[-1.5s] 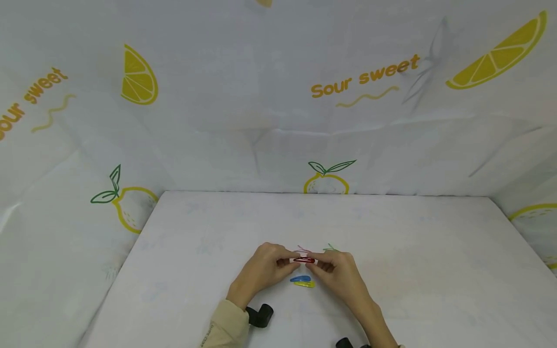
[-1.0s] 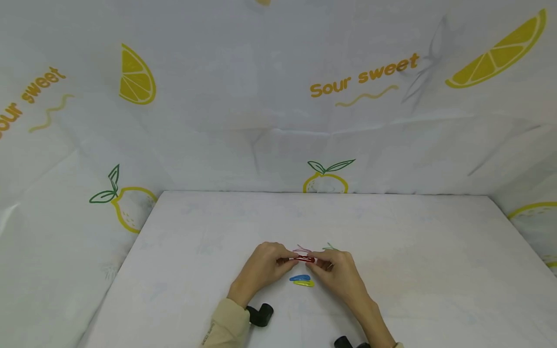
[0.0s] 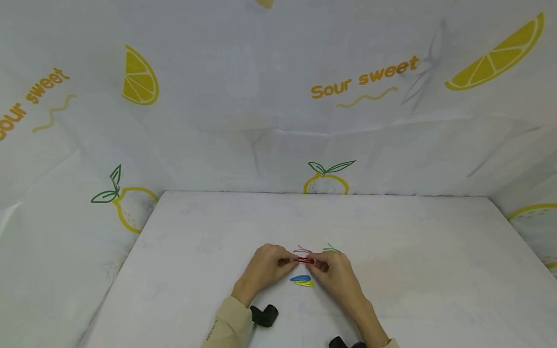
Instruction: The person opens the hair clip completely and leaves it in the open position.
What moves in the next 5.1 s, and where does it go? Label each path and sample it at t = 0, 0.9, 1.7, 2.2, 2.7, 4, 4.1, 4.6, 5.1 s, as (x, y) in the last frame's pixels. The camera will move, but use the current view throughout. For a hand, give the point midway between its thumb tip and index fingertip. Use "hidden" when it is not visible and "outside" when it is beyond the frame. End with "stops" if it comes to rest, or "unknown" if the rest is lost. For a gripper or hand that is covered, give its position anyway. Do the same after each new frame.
left hand: (304, 264) (303, 263) (300, 267) (300, 278) (303, 281) (306, 274) stops
right hand: (314, 265) (314, 263) (315, 267) (311, 277) (309, 281) (306, 275) stops

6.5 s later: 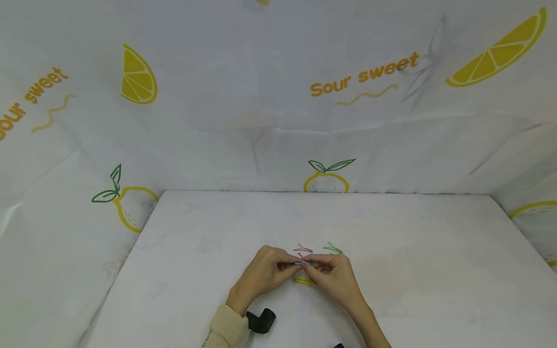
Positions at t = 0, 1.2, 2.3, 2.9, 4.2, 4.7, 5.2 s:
blue hair clip: (301, 264) (302, 264) (300, 259) (294, 255) (281, 247) stops
left hand: (308, 268) (309, 267) (300, 263) (293, 259) (281, 251) stops
right hand: (307, 265) (309, 265) (306, 260) (303, 258) (291, 250) stops

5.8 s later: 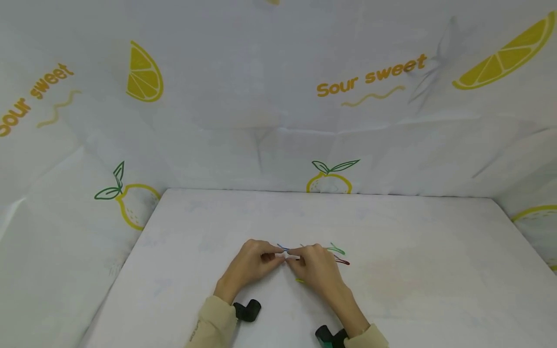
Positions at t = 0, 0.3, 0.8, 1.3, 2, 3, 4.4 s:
left hand: (291, 259) (298, 269) (308, 280) (308, 282) (311, 283) (312, 278) (314, 277)
right hand: (295, 259) (301, 267) (313, 279) (315, 285) (313, 285) (311, 280) (311, 276)

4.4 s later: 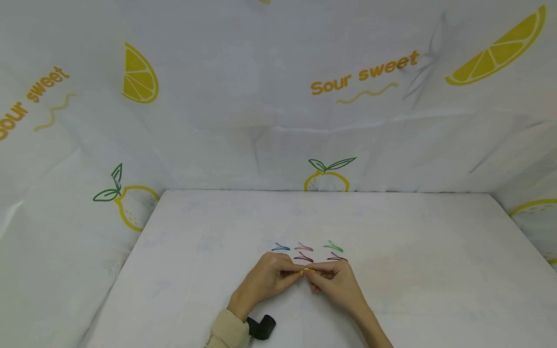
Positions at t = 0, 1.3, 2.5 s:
yellow hair clip: (304, 271) (304, 269) (284, 259)
left hand: (312, 275) (307, 273) (285, 264)
right hand: (309, 274) (307, 270) (295, 265)

